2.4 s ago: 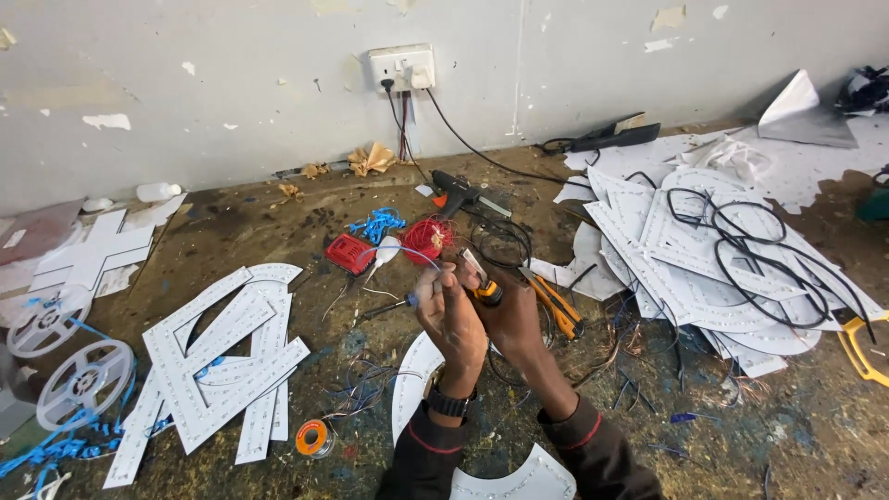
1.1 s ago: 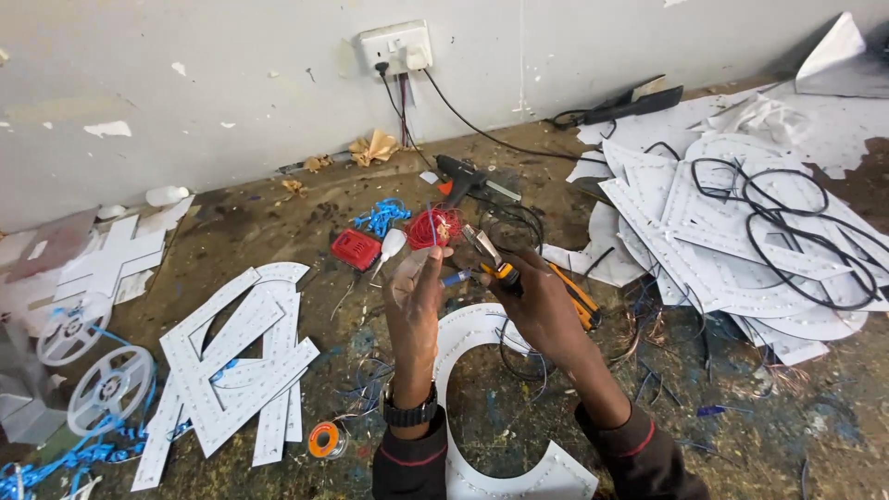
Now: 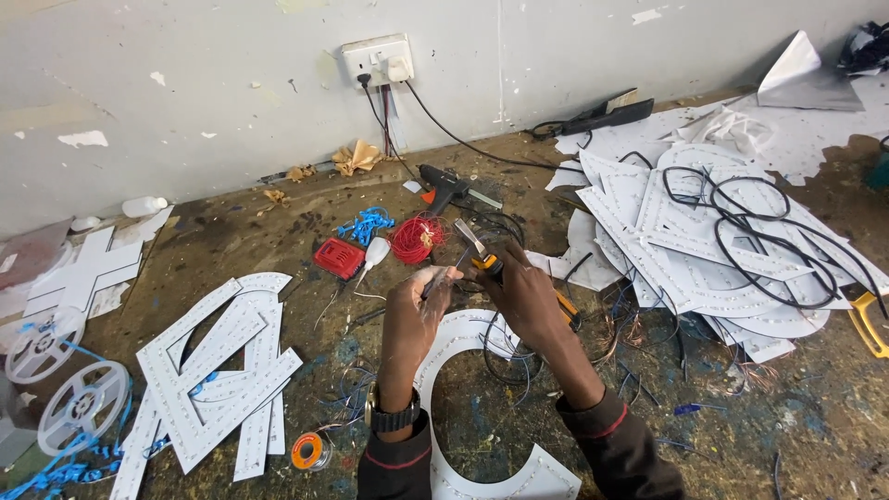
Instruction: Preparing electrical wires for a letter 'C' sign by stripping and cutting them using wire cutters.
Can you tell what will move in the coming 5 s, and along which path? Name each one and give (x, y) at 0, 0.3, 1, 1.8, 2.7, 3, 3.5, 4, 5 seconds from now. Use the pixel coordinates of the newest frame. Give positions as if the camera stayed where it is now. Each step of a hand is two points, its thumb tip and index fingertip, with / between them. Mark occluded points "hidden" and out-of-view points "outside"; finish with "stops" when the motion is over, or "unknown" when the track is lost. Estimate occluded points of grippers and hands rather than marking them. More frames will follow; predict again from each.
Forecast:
orange and black pliers: (483, 258) (484, 259) (470, 284) (515, 283) (586, 226) (558, 286) (604, 278) (593, 275) (465, 281)
short thin wire piece: (447, 274) (445, 272) (439, 294) (492, 363) (423, 432) (367, 383) (374, 382) hidden hidden
short thin wire piece: hidden hidden hidden hidden hidden hidden (472, 362) (460, 331) (410, 272)
left hand: (447, 270)/(459, 274) (443, 271)/(451, 276) (437, 278)/(442, 252) (500, 345)/(522, 303) (428, 443)/(472, 424) (337, 382)/(338, 387) (477, 367)/(478, 361) (464, 325)/(471, 322) (415, 261)/(418, 259)
right hand: (472, 277)/(489, 265) (475, 276)/(486, 260) (443, 293)/(477, 307) (491, 318)/(494, 319) (558, 238)/(575, 257) (546, 295)/(553, 309) (598, 275)/(584, 283) (586, 270)/(564, 284) (442, 292)/(448, 282)

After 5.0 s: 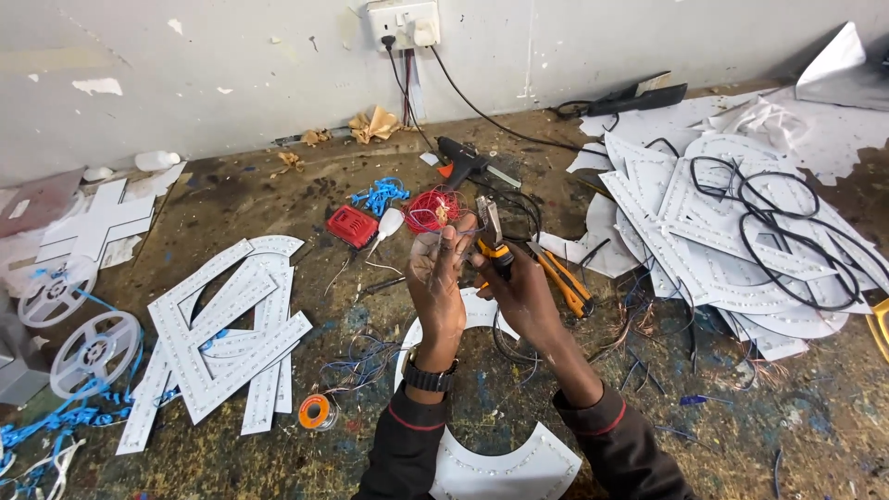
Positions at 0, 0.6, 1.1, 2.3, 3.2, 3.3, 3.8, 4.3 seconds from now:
orange and black pliers: (496, 250) (494, 256) (492, 258) (554, 225) (526, 224) (515, 225) (470, 248) (475, 244)
short thin wire piece: (442, 236) (446, 237) (452, 246) (465, 255) (468, 236) (455, 224) (412, 230) (441, 228)
left hand: (449, 225)/(450, 225) (434, 245)/(442, 238) (440, 249)/(443, 251) (459, 262)/(468, 272) (477, 231)/(482, 224) (456, 224)/(462, 221) (437, 226)/(433, 216) (454, 231)/(451, 223)
right hand: (473, 259)/(477, 251) (464, 266)/(486, 277) (477, 267)/(483, 266) (526, 231)/(522, 235) (498, 220)/(496, 233) (490, 221)/(490, 235) (452, 254)/(455, 267) (463, 255)/(471, 269)

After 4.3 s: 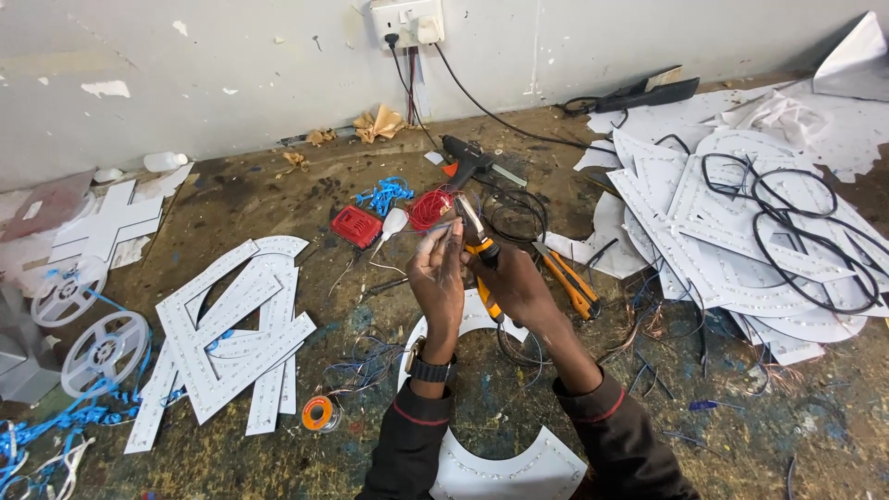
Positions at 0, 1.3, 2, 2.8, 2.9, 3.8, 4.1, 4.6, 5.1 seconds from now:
orange and black pliers: (479, 244) (634, 230) (614, 218) (511, 246) (510, 246) (507, 241) (505, 257) (547, 195) (526, 247)
short thin wire piece: (444, 229) (360, 337) hidden hidden hidden hidden hidden hidden hidden
short thin wire piece: hidden hidden (507, 317) (445, 239) (444, 237) (449, 227) (459, 249) (526, 369) (450, 237)
left hand: (457, 232)/(454, 224) (354, 345)/(356, 347) (500, 322)/(509, 323) (439, 242)/(439, 234) (437, 238)/(437, 233) (452, 229)/(452, 225) (444, 258)/(454, 255) (508, 349)/(522, 362) (434, 241)/(437, 259)
right hand: (467, 256)/(476, 270) (607, 229)/(618, 249) (598, 223)/(589, 231) (495, 255)/(500, 258) (495, 256)/(503, 250) (489, 254)/(502, 257) (486, 260)/(486, 241) (544, 193)/(549, 205) (507, 262)/(510, 268)

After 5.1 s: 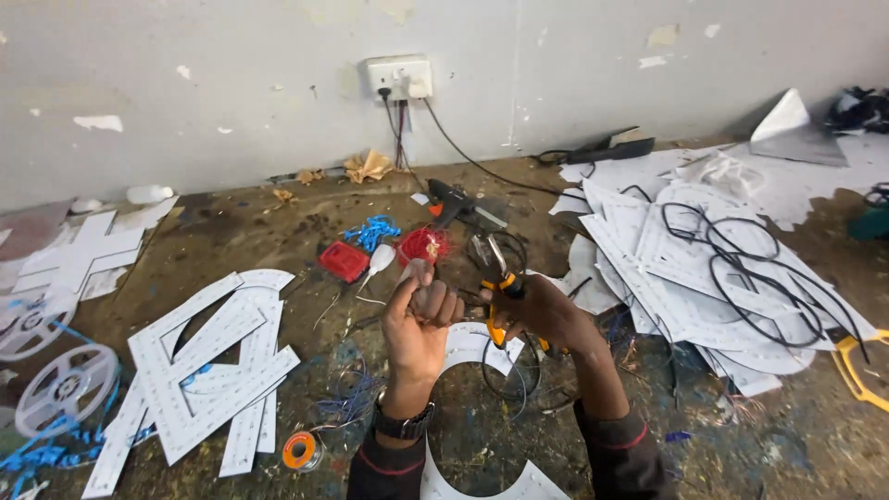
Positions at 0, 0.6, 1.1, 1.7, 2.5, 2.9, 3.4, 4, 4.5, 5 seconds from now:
orange and black pliers: (503, 282) (505, 287) (514, 276) (512, 278) (548, 261) (557, 300) (599, 286) (615, 282) (518, 285) (480, 288)
short thin wire piece: (433, 271) (459, 265) (480, 269) (487, 271) (571, 372) (376, 314) (361, 379) hidden hidden hidden
short thin wire piece: hidden hidden hidden hidden hidden hidden hidden (572, 359) (470, 292) (449, 279)
left hand: (418, 275)/(421, 292) (457, 290)/(447, 313) (459, 286)/(451, 312) (482, 283)/(492, 253) (557, 340)/(591, 325) (348, 330)/(361, 311) (352, 383)/(353, 364) (562, 360)/(569, 357) (458, 284)/(459, 281) (453, 284)/(456, 269)
right hand: (486, 297)/(488, 303) (496, 300)/(495, 301) (499, 291)/(495, 293) (477, 300)/(502, 300) (529, 318)/(543, 333) (549, 302)/(550, 311) (600, 277)/(576, 283) (627, 279)/(590, 270) (504, 297)/(514, 301) (459, 297)/(464, 302)

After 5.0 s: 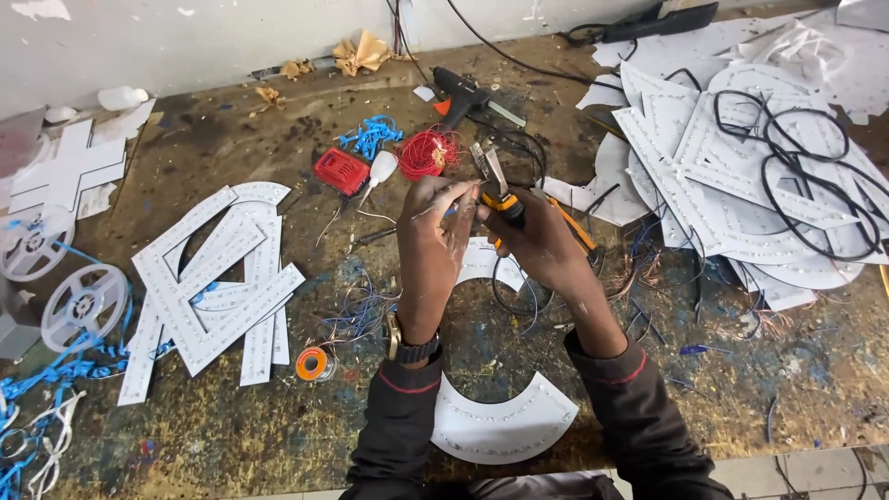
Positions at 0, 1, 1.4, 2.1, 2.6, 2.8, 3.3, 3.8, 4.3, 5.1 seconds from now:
orange and black pliers: (501, 200) (495, 206) (526, 195) (569, 177) (502, 208) (504, 206) (510, 199) (516, 201) (502, 245) (661, 172)
short thin wire piece: (465, 190) (462, 200) (473, 184) (333, 180) (447, 189) (459, 186) (473, 193) (481, 212) (475, 232) (324, 262)
left hand: (470, 196)/(474, 178) (479, 220)/(485, 199) (451, 186)/(481, 165) (345, 186)/(359, 205) (436, 198)/(435, 224) (453, 200)/(455, 227) (464, 201)/(470, 231) (470, 204)/(463, 162) (452, 280)/(477, 298) (336, 280)/(338, 265)
right hand: (477, 210)/(483, 216) (467, 225)/(490, 226) (500, 206)/(506, 192) (531, 185)/(544, 199) (480, 219)/(488, 210) (488, 215)/(492, 205) (492, 213)/(496, 206) (487, 221)/(505, 206) (460, 259)/(490, 254) (636, 177)/(645, 201)

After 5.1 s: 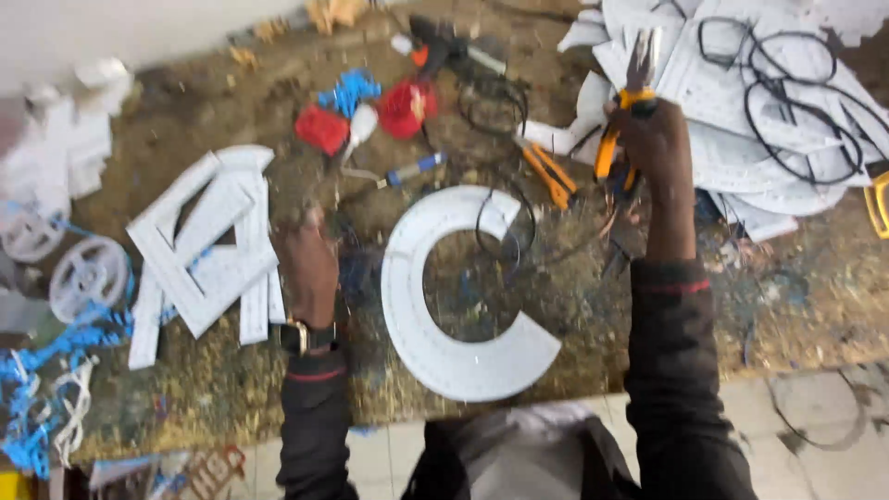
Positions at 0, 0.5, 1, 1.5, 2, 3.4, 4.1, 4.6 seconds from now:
orange and black pliers: (633, 100) (645, 73) (612, 83) (464, 146) (446, 139) (521, 112) (507, 104) (497, 112)
short blue wire piece: (520, 254) (520, 254) (506, 215) (400, 125) (381, 126) (382, 121) (468, 100) (460, 122)
left hand: (322, 232)/(322, 217) (465, 228)/(471, 233) (515, 219)/(520, 213) (410, 121)/(409, 123) (424, 128)/(419, 131) (373, 126)/(390, 127) (453, 139)/(473, 146) (449, 140)/(440, 91)
right hand: (609, 107)/(620, 132) (618, 82)/(618, 96) (589, 93)/(589, 88) (452, 152)/(462, 168) (433, 147)/(448, 157) (512, 143)/(505, 148) (490, 114)/(500, 112) (476, 131)/(500, 155)

